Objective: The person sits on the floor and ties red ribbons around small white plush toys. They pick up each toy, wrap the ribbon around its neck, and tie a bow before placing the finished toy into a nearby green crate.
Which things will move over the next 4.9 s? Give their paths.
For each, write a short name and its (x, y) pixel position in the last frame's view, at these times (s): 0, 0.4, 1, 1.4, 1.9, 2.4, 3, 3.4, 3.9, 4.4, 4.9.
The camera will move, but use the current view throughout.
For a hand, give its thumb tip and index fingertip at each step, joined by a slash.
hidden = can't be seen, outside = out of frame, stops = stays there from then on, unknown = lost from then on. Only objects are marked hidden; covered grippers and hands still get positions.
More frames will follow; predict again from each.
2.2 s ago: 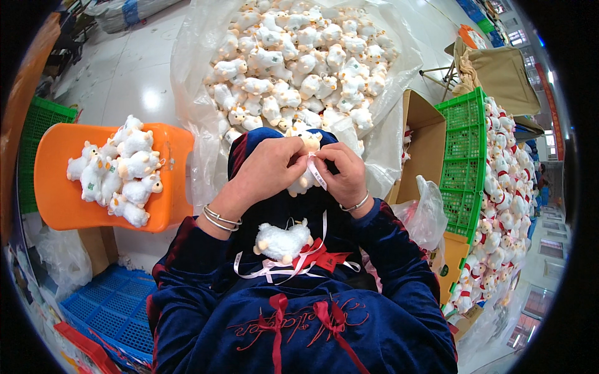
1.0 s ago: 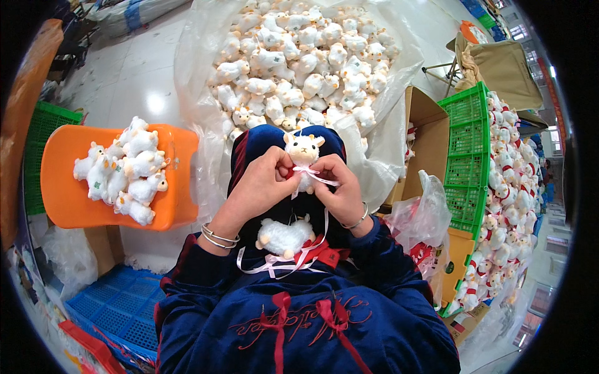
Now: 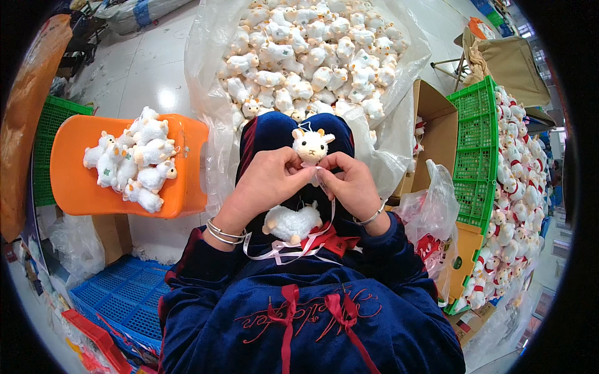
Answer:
red cape with pink ribbon: (315, 170) (318, 168) (321, 165) (319, 163) (318, 161) (321, 162) (322, 162) (317, 162) (320, 157) (318, 155) (323, 159)
left hand: (307, 169)/(298, 169) (311, 164)/(308, 168) (309, 160)/(310, 169) (320, 163)/(306, 166) (320, 162)/(306, 163) (322, 163)/(308, 164) (318, 161)/(310, 164) (307, 154)/(308, 162) (306, 149)/(306, 157) (309, 151)/(307, 159) (315, 154)/(310, 160)
right hand: (318, 172)/(319, 171) (324, 166)/(324, 169) (327, 171)/(330, 169) (336, 175)/(332, 166) (323, 172)/(325, 163) (341, 167)/(340, 158) (327, 157)/(327, 157) (329, 155)/(327, 159) (347, 143)/(337, 154) (329, 157)/(331, 157) (336, 156)/(337, 157)

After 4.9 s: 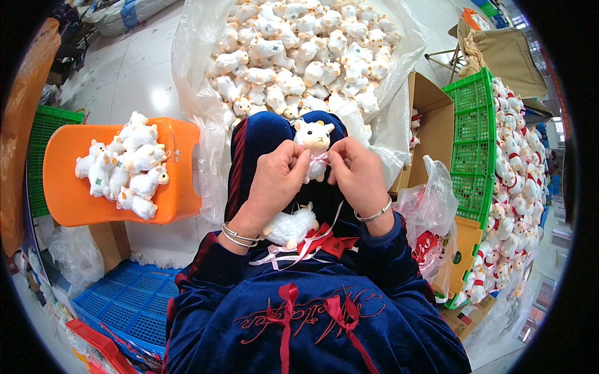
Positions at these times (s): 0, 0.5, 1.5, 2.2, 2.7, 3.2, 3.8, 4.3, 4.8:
white plush alpaca toy: (314, 149) (313, 147) (309, 143) (310, 142) (309, 146) (309, 146) (308, 150) (338, 141) hidden
red cape with pink ribbon: (317, 159) (317, 157) (311, 152) (314, 148) (307, 153) (307, 154) (308, 160) (333, 153) hidden
left hand: (308, 154)/(303, 161) (307, 153)/(302, 160) (304, 150)/(302, 159) (306, 145)/(290, 152) (295, 150)/(288, 153) (299, 152)/(292, 156) (293, 148)/(290, 155) (299, 154)/(302, 154) (285, 148)/(289, 150)
right hand: (330, 155)/(332, 157) (324, 162)/(324, 172) (322, 143)/(326, 154) (325, 141)/(323, 151) (319, 146)/(322, 156) (313, 151)/(320, 158) (333, 141)/(325, 155) (337, 157)/(355, 136) (372, 182)/(382, 164)

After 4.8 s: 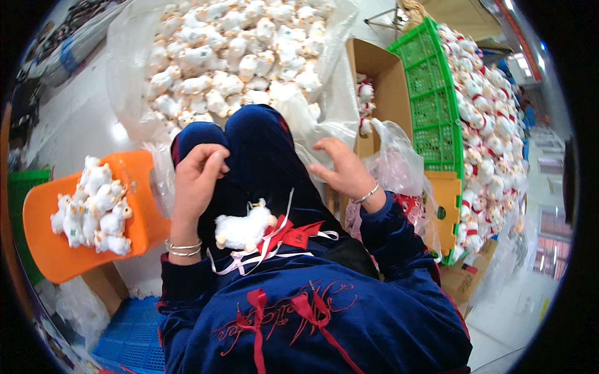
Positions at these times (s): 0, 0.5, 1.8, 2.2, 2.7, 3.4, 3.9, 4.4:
white plush alpaca toy: (244, 229) (244, 229) (236, 192) (251, 215) stops
red cape with pink ribbon: hidden hidden (272, 174) (268, 148) (255, 143) (256, 120) (263, 124) (266, 136)
red cape with pink ribbon: hidden hidden (294, 197) (287, 178) (254, 199) (239, 195) (236, 198) (242, 131)
left hand: (219, 153)/(225, 153) (217, 155)/(222, 157) (228, 214)/(232, 174) (250, 196)/(255, 182) (250, 177)/(251, 180) (245, 150)/(244, 131) (255, 143)/(266, 130) (248, 148)/(250, 132)
right hand: (323, 160)/(329, 139) (409, 171)/(406, 174) (290, 178)/(284, 179) (286, 147)/(279, 153) (267, 137)/(269, 153) (267, 125)/(251, 96) (258, 124)/(251, 116) (275, 127)/(271, 113)

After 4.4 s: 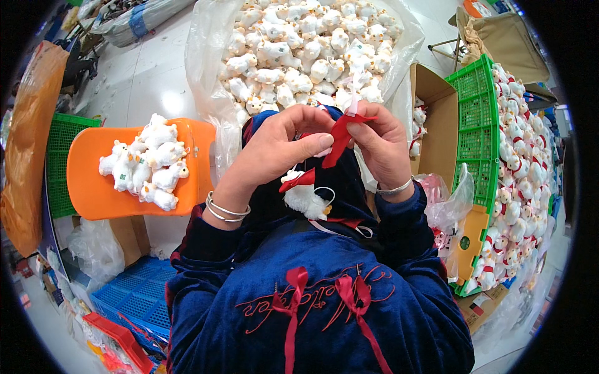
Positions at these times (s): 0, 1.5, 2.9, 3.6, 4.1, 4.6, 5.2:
white plush alpaca toy: (305, 197) (352, 215) (264, 172) (266, 166) (264, 167) (270, 164) (273, 166)
red cape with pink ribbon: (343, 131) (352, 188) (297, 157) (291, 158) (286, 162) (270, 159) (268, 153)
left hand: (328, 137)/(329, 125) (332, 206)/(334, 198) (262, 173)/(266, 165) (267, 170)/(263, 167) (257, 172)/(254, 175) (262, 161)/(262, 159) (274, 152)/(275, 144)
right hand: (351, 125)/(350, 114) (349, 226)/(363, 201) (280, 161)/(278, 154) (279, 159)/(284, 157) (276, 162)/(274, 157) (278, 158)/(278, 153) (272, 156)/(268, 151)

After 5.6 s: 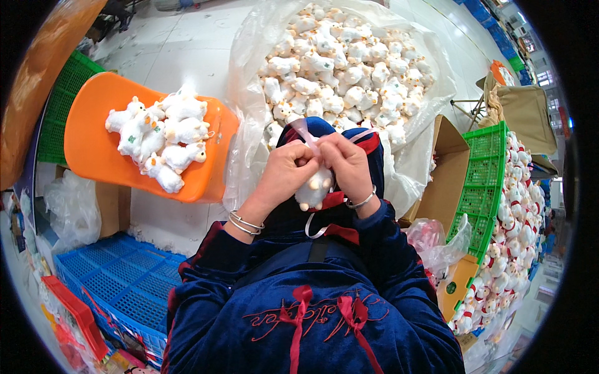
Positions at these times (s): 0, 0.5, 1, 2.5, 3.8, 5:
red cape with pink ribbon: (312, 150) (315, 155) (312, 155) (307, 162) (297, 163) (307, 165)
left hand: (318, 160)/(315, 162) (313, 160)/(315, 153) (309, 157)/(312, 152) (303, 160)/(304, 154) (300, 161)/(303, 155) (304, 168)/(304, 169)
right hand: (325, 145)/(316, 142) (321, 149)/(317, 145) (326, 148)/(319, 141) (318, 163)/(319, 161) (308, 163)/(310, 160) (311, 165)/(313, 163)

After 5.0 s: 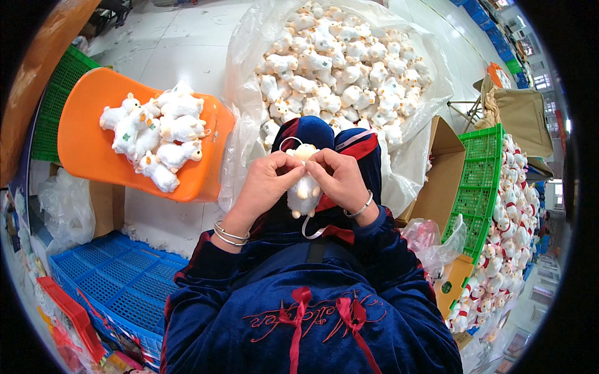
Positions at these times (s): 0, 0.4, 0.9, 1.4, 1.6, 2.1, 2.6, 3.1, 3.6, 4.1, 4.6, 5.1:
white plush alpaca toy: (303, 183) (305, 184) (305, 182) (299, 183) (289, 182) (297, 184) (296, 185) (300, 185) (306, 184) (307, 183) (302, 181) (313, 183)
left hand: (303, 169)/(302, 170) (307, 169)/(307, 163) (305, 167)/(304, 166) (300, 160)/(300, 161) (293, 158)/(295, 159) (297, 166)/(299, 166) (299, 165)/(300, 163) (301, 165)/(304, 162) (301, 163)/(306, 160) (302, 164)/(306, 163) (293, 168)/(293, 168) (306, 162)/(302, 161)
right hand: (310, 165)/(311, 164) (312, 160)/(311, 160) (324, 174)/(318, 164) (306, 169)/(305, 161) (303, 170)/(300, 161) (316, 156)/(313, 155) (306, 162)/(306, 159) (305, 159)/(306, 160) (305, 157)/(302, 157) (312, 155)/(309, 154) stops

